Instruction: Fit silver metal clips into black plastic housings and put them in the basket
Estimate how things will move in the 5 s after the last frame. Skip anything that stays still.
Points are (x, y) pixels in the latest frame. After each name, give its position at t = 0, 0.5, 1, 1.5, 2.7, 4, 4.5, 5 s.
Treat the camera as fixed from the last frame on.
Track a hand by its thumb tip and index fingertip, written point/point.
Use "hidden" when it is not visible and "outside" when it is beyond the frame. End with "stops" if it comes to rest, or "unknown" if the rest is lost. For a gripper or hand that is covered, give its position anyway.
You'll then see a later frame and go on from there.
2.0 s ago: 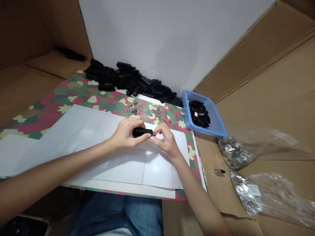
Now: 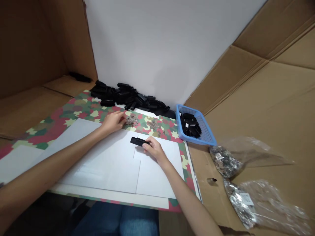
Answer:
black plastic housing: (140, 142) (142, 140) (145, 139) (145, 141) (148, 149) (149, 151) stops
small silver metal clip: hidden (134, 123) (136, 132) (138, 136) hidden hidden hidden hidden
left hand: (128, 121)/(124, 121) (136, 123)/(132, 126) (137, 133)/(135, 133) (137, 135)/(137, 138) (143, 147)/(143, 142) (147, 151)/(146, 147) stops

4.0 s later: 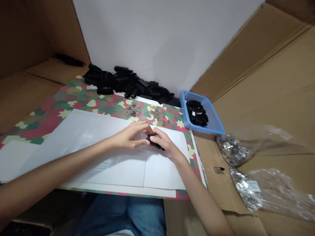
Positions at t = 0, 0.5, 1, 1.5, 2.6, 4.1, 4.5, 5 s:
right hand: (150, 138)/(149, 137) (149, 139)/(148, 138) (149, 138)/(148, 137) (149, 139)/(148, 138) (149, 141)/(150, 140) (149, 139)/(150, 144) (152, 131)/(152, 144) (150, 137)/(153, 144)

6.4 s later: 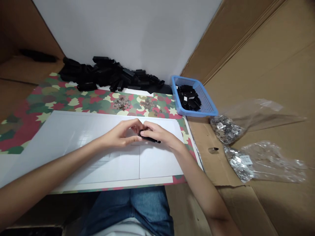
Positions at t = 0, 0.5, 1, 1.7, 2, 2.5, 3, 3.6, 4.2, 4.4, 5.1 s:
black plastic housing: (149, 136) (148, 136) (149, 136) (149, 137) (149, 137) (149, 135) (144, 130) (143, 130) (149, 133) (153, 134) (154, 138)
left hand: (144, 139)/(142, 134) (144, 138)/(141, 134) (144, 138)/(141, 133) (144, 138)/(141, 133) (144, 138)/(141, 134) (142, 135)/(141, 128) (140, 131)/(136, 129) (139, 131)/(135, 129) (139, 132)/(136, 126) (139, 135)/(143, 127) (138, 133)/(145, 132)
right hand: (140, 133)/(143, 134) (140, 133)/(141, 134) (141, 133)/(142, 134) (141, 133)/(142, 133) (140, 133)/(143, 134) (142, 123)/(145, 131) (141, 124)/(145, 131) (142, 125)/(145, 131) (143, 120)/(144, 135) (144, 123)/(145, 137) (142, 127)/(143, 141)

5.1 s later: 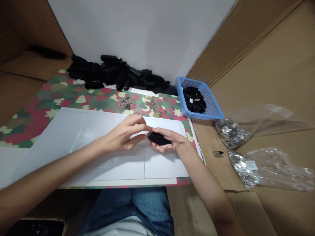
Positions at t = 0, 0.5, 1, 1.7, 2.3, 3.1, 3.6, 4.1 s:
black plastic housing: (159, 138) (164, 127) (159, 128) (159, 127) (158, 125) (150, 158) (149, 158) (147, 170)
left hand: (145, 133)/(152, 132) (142, 123)/(143, 118) (141, 156)/(142, 145) (142, 152)/(141, 147) (137, 139)/(135, 140) (141, 167)/(139, 169) (140, 166)/(140, 167) (146, 177)/(142, 157)
right hand: (148, 127)/(149, 141) (156, 113)/(155, 127) (154, 118)/(155, 118) (155, 117)/(155, 118) (158, 114)/(156, 118) (156, 145)/(143, 146) (155, 145)/(142, 146) (146, 151)/(134, 161)

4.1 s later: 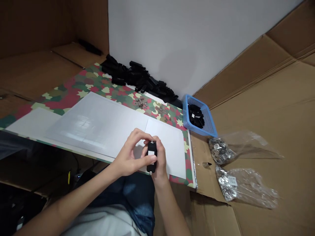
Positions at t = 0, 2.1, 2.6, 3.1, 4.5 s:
black plastic housing: (152, 156) (196, 108) stops
black plastic housing: (119, 81) (119, 81) (118, 80) (118, 79) (149, 135)

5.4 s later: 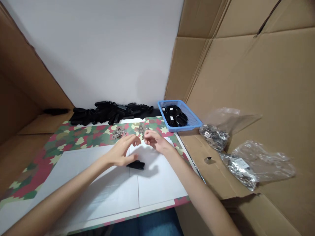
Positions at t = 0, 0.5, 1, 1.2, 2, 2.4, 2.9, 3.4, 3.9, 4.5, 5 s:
black plastic housing: (136, 165) (126, 144) (128, 145) (128, 148) (130, 151) (129, 150) (132, 147) (132, 152) (132, 153) (132, 153) (128, 151)
small silver metal clip: (144, 136) (149, 130) (145, 133) (142, 137) (135, 144) (137, 139) (135, 144) (133, 151) (133, 152) (133, 152) (131, 149)
left hand: (139, 153)/(140, 147) (122, 139)/(123, 149) (124, 147)/(121, 145) (126, 151)/(122, 149) (127, 153)/(122, 151) (127, 151)/(121, 150) (131, 151)/(124, 149) (131, 153)/(131, 155) (131, 152)/(130, 156) (131, 152)/(128, 155) (130, 149)/(126, 151)
right hand: (145, 137)/(147, 138) (150, 130)/(151, 133) (146, 133)/(149, 135) (142, 137)/(145, 139) (135, 144)/(139, 146) (138, 138)/(138, 140) (135, 146)/(135, 144) (132, 156)/(131, 156) (132, 157)/(131, 156) (131, 157)/(131, 154) (130, 152)/(134, 150)

